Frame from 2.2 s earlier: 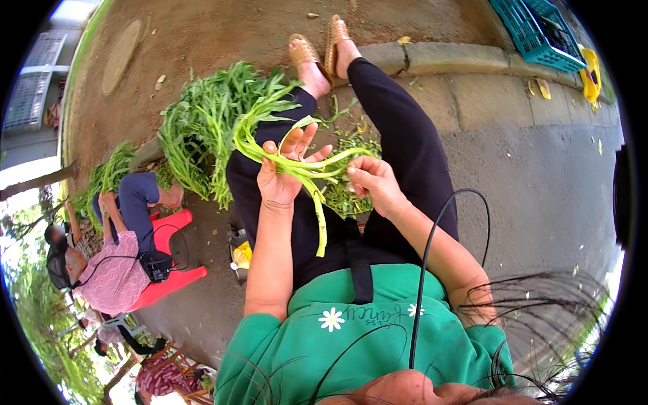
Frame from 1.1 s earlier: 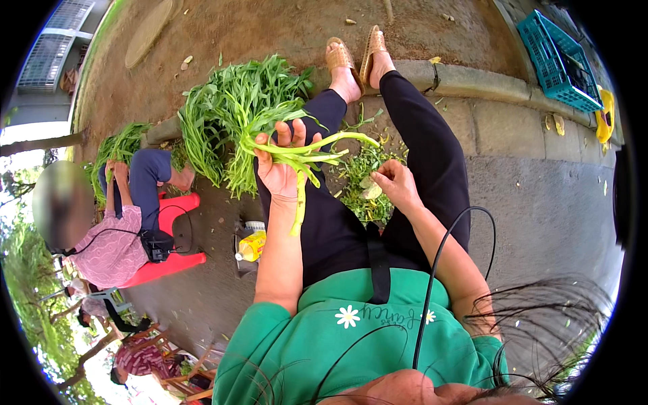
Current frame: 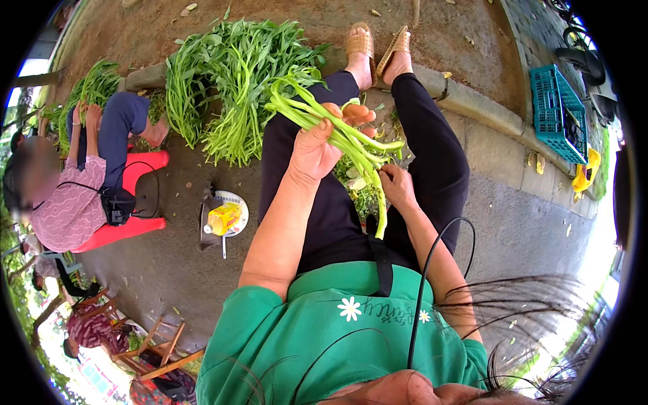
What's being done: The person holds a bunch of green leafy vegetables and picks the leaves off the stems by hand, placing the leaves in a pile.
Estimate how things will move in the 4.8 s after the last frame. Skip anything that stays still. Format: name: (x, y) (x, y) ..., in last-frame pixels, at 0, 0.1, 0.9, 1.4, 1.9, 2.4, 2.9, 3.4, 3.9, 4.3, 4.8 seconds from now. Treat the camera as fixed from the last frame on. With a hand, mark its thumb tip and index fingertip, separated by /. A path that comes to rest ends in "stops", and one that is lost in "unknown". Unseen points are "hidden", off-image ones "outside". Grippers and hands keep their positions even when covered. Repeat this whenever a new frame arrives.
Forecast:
bunch of green leafy vegetable stems: (324, 122) (332, 121) (367, 85) (398, 105) (415, 149) (419, 152) stops
left hand: (324, 121)/(338, 112) (333, 124)/(349, 116) (396, 125)/(400, 122) (394, 131)/(387, 129) (393, 165)/(393, 149) (397, 151)/(398, 142) (401, 140)/(402, 142) (369, 128)/(372, 124) (367, 159)/(370, 154) (397, 144)/(400, 138) (373, 139)/(368, 144)
right hand: (380, 174)/(379, 171) (380, 175)/(378, 172) (367, 181)/(369, 178) (406, 145)/(391, 139) (408, 143)/(399, 136) (408, 145)/(401, 140) (404, 147)/(398, 141) (414, 147)/(403, 140) (416, 148)/(402, 141) (412, 150)/(400, 146) (410, 150)/(398, 145)

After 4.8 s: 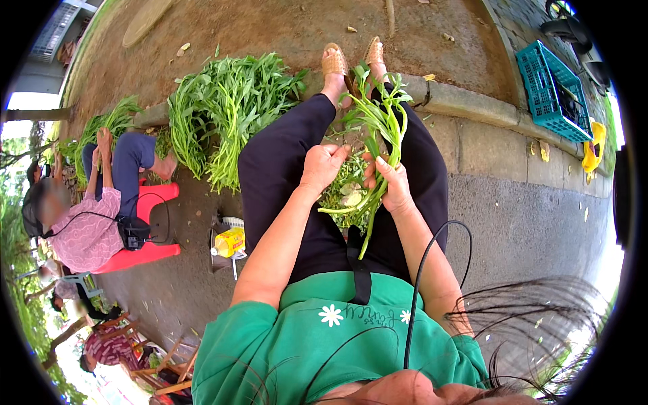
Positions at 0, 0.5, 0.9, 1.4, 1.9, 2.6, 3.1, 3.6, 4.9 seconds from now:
left hand: (347, 154)/(344, 160) (342, 179)/(339, 178) (334, 194)/(339, 192) (346, 202)/(345, 202) (331, 187)/(333, 197) (334, 188)/(339, 178) (323, 184)/(326, 174) (318, 193)/(322, 186) (337, 209)/(339, 199)
right hand: (378, 159)/(368, 156) (386, 152)/(375, 146) (388, 150)/(377, 143) (386, 150)/(379, 143) (388, 151)/(379, 142) (389, 150)/(381, 142) (388, 151)/(380, 143) (388, 150)/(380, 143) (404, 143)/(389, 137)

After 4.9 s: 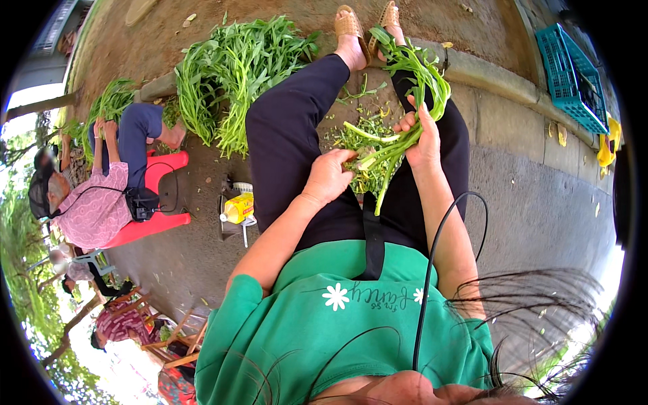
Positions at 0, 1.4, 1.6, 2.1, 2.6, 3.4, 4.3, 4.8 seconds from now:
bunch of green leafy vegetable stems: (422, 125) (433, 130) (435, 132) (457, 145) (464, 146) stops
left hand: (352, 171)/(354, 160) (346, 149)/(349, 140) (335, 146)/(337, 139) (345, 155)/(346, 149) (345, 149)/(343, 149) (363, 161)/(358, 161) (363, 137)/(363, 131) (358, 143)/(358, 140)
right hand: (423, 105)/(408, 98) (440, 109)/(424, 98) (442, 109)/(426, 98) (469, 127)/(457, 112) (475, 130)/(464, 117) (484, 131)/(477, 122) (479, 130)/(471, 121) (478, 130)/(470, 121)

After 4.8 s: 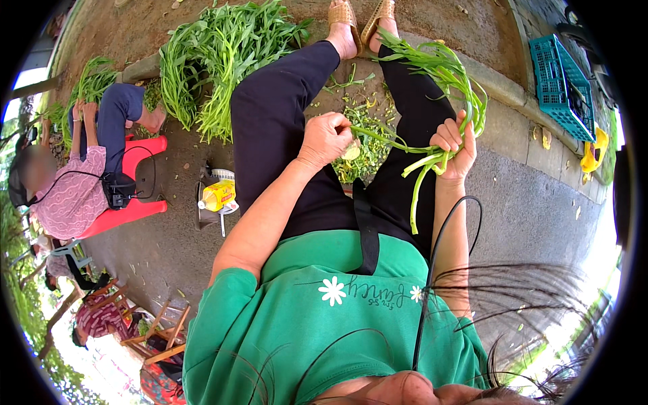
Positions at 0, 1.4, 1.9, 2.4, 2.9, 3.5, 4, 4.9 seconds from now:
bunch of green leafy vegetable stems: (458, 137) (459, 137) (459, 136) (459, 135) (458, 134) (462, 135) (456, 138) (443, 126)
left hand: (347, 130)/(347, 127) (358, 126)/(362, 113) (351, 138)/(353, 134) (346, 130)/(348, 131) (340, 127)/(342, 126) (354, 153)/(351, 151) (392, 193)/(384, 205) (356, 178)/(353, 183)

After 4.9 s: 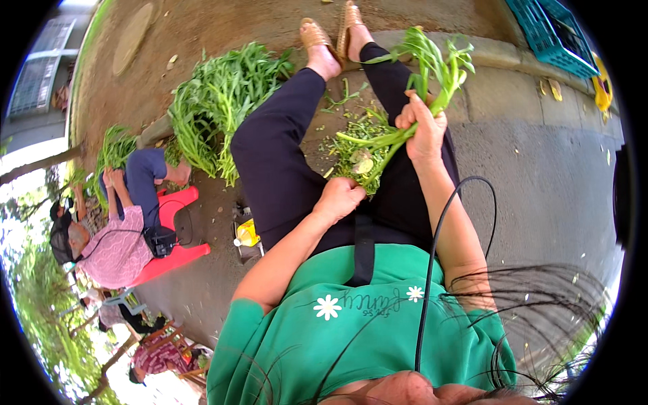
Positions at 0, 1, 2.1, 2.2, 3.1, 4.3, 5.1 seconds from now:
left hand: (361, 191)/(361, 197) (348, 180)/(353, 184) (354, 182)/(358, 187) (363, 185)/(363, 190) (356, 181)/(355, 182) (350, 182)/(351, 179) (373, 169)/(372, 168)
right hand: (414, 96)/(408, 94) (424, 92)/(419, 91) (427, 91)/(422, 91) (426, 91)/(422, 90) (422, 92)/(419, 92) (429, 91)/(427, 91) (421, 92)/(419, 93)

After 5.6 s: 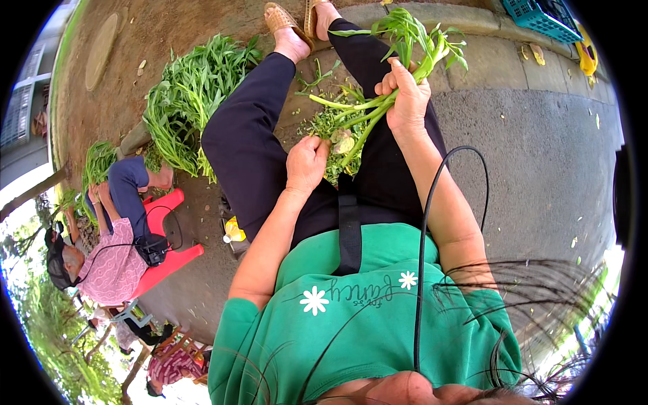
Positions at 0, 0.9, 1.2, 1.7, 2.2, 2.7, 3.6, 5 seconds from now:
left hand: (327, 144)/(321, 150) (341, 167)/(341, 173) (334, 162)/(328, 168) (334, 164)/(329, 170) (320, 164)/(327, 166) (335, 157)/(337, 156) (345, 163)/(343, 169) (332, 162)/(333, 160)
right hand: (396, 62)/(393, 62) (395, 63)/(393, 62) (396, 63)/(394, 64) (400, 62)/(397, 64) (411, 58)/(407, 60) (407, 59)/(407, 61) (397, 62)/(395, 63) (405, 59)/(404, 62)

